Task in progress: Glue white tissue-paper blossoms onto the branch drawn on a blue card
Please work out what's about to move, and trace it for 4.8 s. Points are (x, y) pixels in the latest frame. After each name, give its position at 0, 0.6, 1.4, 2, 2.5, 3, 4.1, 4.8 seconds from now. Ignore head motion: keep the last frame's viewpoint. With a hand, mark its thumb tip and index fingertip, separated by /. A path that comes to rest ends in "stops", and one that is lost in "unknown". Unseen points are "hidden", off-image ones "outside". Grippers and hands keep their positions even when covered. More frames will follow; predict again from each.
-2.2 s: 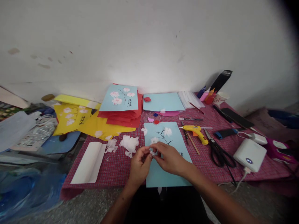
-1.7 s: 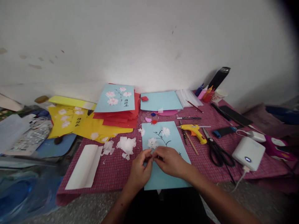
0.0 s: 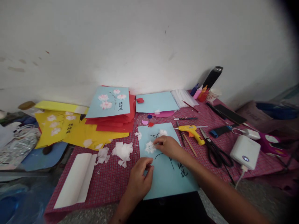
small white tissue-paper petal: hidden hidden hidden hidden hidden (123, 147) (155, 164) (157, 163)
left hand: (151, 167)/(154, 161) (150, 167)/(153, 166) (123, 154)/(128, 146) (122, 146)/(126, 142) (128, 146)/(130, 145) (129, 143)/(131, 144) (155, 167)/(154, 156) (155, 164)/(156, 165)
right hand: (158, 146)/(154, 144) (170, 158)/(167, 158) (170, 159)/(167, 160) (169, 159)/(167, 160) (170, 159)/(168, 160) (170, 159)/(168, 159) (158, 164)/(157, 164) (162, 163)/(161, 161)

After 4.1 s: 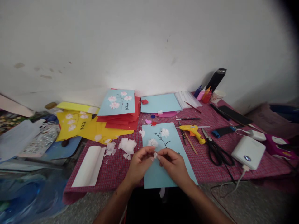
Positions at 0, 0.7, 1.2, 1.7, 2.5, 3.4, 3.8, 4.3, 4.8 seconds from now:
yellow hot glue gun: (193, 131) (193, 131) (192, 129) (186, 132) (175, 138) (168, 140) (168, 141) (169, 140) (174, 141)
small white tissue-paper petal: (155, 156) (157, 156) (149, 137) (150, 144) hidden hidden hidden (150, 141) hidden
left hand: (155, 158)/(155, 149) (155, 156)/(156, 157) (147, 137)/(148, 138) (147, 146)/(150, 147) (149, 150)/(151, 153) (148, 151)/(150, 154) (148, 150)/(151, 152) (147, 143)/(149, 144) (149, 145)/(151, 147)
right hand: (158, 155)/(157, 156) (162, 155)/(161, 154) (194, 134)/(197, 134) unknown

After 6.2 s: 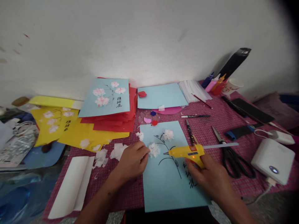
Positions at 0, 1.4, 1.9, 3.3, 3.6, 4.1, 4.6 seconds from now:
yellow hot glue gun: (190, 153) (200, 145) (197, 145) (178, 135) (172, 135) (169, 138) (168, 139)
left hand: (146, 155)/(150, 154) (138, 140)/(138, 142) (140, 141)/(142, 138) (146, 157)/(148, 160) (145, 153)/(145, 157) (145, 147)/(147, 149) (146, 147)/(147, 149)
right hand: (187, 161)/(194, 160) (194, 154)/(204, 160) (192, 154)/(203, 161) (177, 142)/(185, 142) (173, 140)/(178, 139) (173, 142)/(177, 140) (174, 142)/(175, 141)

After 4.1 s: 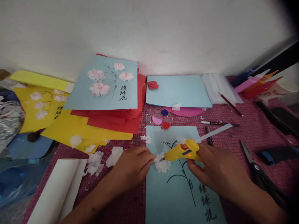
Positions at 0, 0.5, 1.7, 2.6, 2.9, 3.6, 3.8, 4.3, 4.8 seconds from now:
yellow hot glue gun: (185, 151) (184, 152) (193, 153) (220, 164) (225, 167) (223, 168) (221, 167) stops
left hand: (153, 161)/(154, 162) (154, 160)/(154, 161) (155, 161)/(155, 162) (155, 160)/(157, 164) (158, 161)/(159, 164) (158, 161)/(162, 158) (153, 162)/(163, 157) (151, 167)/(161, 163) (151, 166)/(163, 159)
right hand: (191, 158)/(197, 157) (192, 159)/(194, 157) (200, 162)/(202, 159) (222, 175)/(230, 182) (225, 178)/(235, 189) (223, 180)/(236, 192) (220, 177)/(233, 190) (219, 177)/(229, 187) (220, 178)/(232, 189)

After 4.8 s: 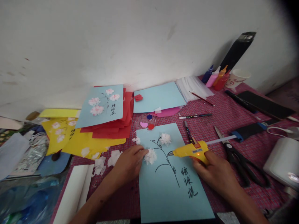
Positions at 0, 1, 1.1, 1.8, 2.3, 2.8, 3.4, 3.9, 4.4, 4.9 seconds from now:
left hand: (140, 159)/(149, 153) (147, 156)/(148, 156) (147, 156)/(148, 157) (146, 158)/(147, 159) (145, 158)/(149, 160) (142, 157)/(147, 152) (147, 159)/(153, 154) (148, 155)/(149, 158) (147, 153)/(149, 157) (145, 157)/(147, 161)

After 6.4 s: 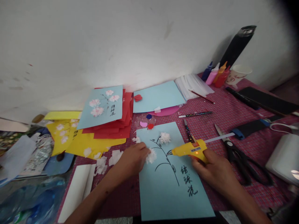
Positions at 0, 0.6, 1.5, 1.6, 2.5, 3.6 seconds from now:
left hand: (146, 155)/(149, 157) (142, 156)/(144, 158) (137, 151)/(143, 148) (137, 151)/(142, 149) (139, 160)/(147, 156) (140, 161)/(149, 157)

